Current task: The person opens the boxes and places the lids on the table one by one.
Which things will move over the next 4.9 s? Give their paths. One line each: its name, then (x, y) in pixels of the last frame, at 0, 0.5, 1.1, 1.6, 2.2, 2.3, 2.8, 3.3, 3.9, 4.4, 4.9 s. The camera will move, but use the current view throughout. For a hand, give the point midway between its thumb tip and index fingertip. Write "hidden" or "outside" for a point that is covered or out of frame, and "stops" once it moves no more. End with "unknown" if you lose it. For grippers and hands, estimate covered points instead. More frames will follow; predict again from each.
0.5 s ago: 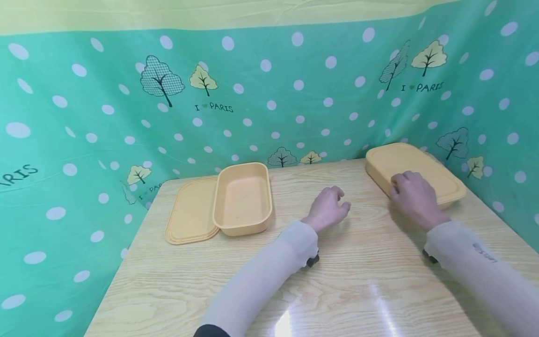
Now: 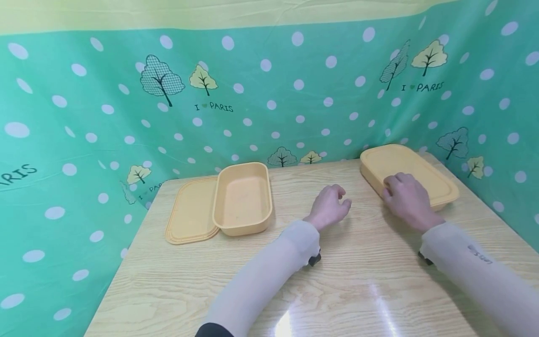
orange plastic box: (377, 185) (374, 187) (386, 205) (386, 205) (401, 213) (401, 213) (403, 214) (403, 214) (399, 213) (395, 213) (390, 213)
orange plastic lid: (408, 171) (404, 172) (397, 173) (397, 173) (398, 178) (398, 177) (397, 178) (398, 178) (394, 177) (390, 177) (386, 177)
left hand: (346, 197) (348, 195) (352, 192) (369, 197) (382, 198) (384, 198) (384, 195) (384, 196) (379, 195) (372, 193) (366, 192)
right hand: (386, 186) (380, 188) (391, 173) (435, 167) (442, 175) (441, 176) (437, 177) (437, 177) (435, 177) (429, 177) (423, 178)

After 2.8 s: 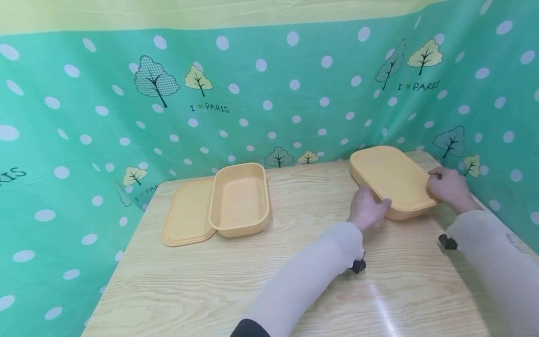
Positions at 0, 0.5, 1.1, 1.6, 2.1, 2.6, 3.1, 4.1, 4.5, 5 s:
orange plastic box: (399, 214) (399, 214) (395, 214) (392, 214) (386, 213) (381, 213) (377, 214) (367, 215) (365, 216) (362, 216)
orange plastic lid: (393, 178) (394, 178) (390, 178) (386, 177) (382, 177) (378, 178) (375, 178) (365, 178) (362, 179) (359, 179)
left hand: (381, 195) (381, 196) (376, 195) (369, 193) (362, 193) (358, 192) (353, 192) (342, 191) (338, 191) (335, 192)
right hand: (434, 176) (434, 177) (432, 177) (425, 177) (420, 178) (416, 178) (412, 179) (400, 180) (397, 180) (394, 181)

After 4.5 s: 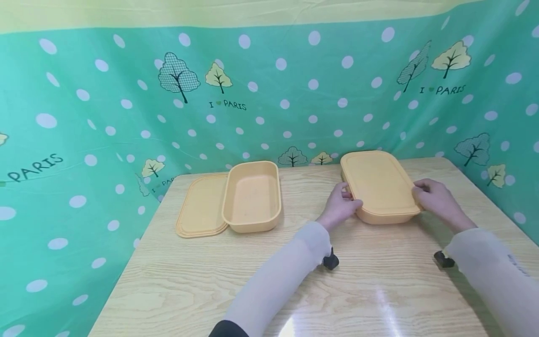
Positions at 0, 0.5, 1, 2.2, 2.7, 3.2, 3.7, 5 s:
orange plastic box: (381, 219) (377, 219) (375, 219) (365, 218) (362, 218) (357, 218) (353, 218) (344, 218)
orange plastic lid: (379, 182) (376, 182) (373, 182) (363, 182) (360, 182) (355, 181) (351, 181) (342, 182)
left hand: (353, 194) (349, 194) (347, 194) (338, 194) (334, 194) (330, 194) (326, 194) (317, 195)
right hand: (415, 185) (412, 186) (408, 185) (398, 185) (394, 185) (389, 185) (384, 184) (375, 185)

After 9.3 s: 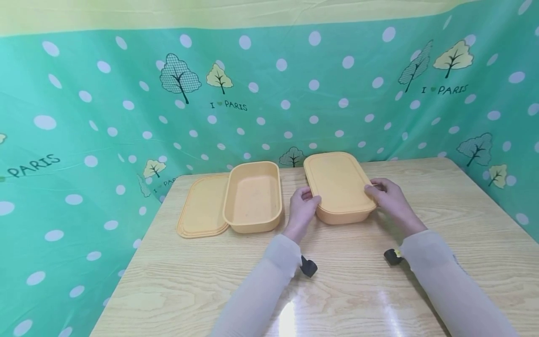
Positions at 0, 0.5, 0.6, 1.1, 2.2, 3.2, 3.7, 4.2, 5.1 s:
orange plastic box: (340, 218) (340, 218) (340, 218) (339, 218) (338, 218) (334, 218) (332, 218) stops
right hand: (369, 182) (369, 181) (368, 182) (368, 183) (367, 180) (341, 193) (335, 202) (332, 210) (338, 211)

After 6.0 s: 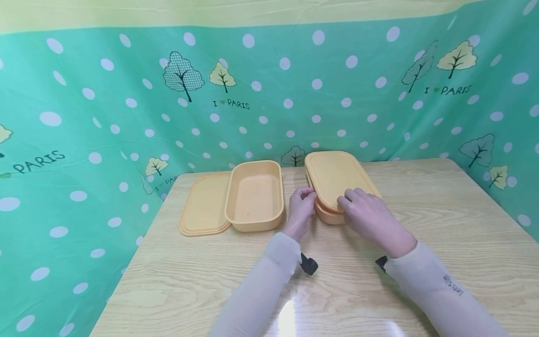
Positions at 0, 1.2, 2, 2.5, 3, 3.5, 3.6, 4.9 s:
orange plastic box: (331, 216) (328, 211) (326, 205) (326, 202) (327, 201) (327, 199) (327, 198) (331, 192)
orange plastic lid: (341, 180) (342, 177) (343, 174) (343, 173) (343, 172) (343, 172) (343, 172) (344, 167)
right hand: (346, 210) (350, 210) (352, 208) (353, 207) (354, 206) (355, 206) (355, 205) (360, 198)

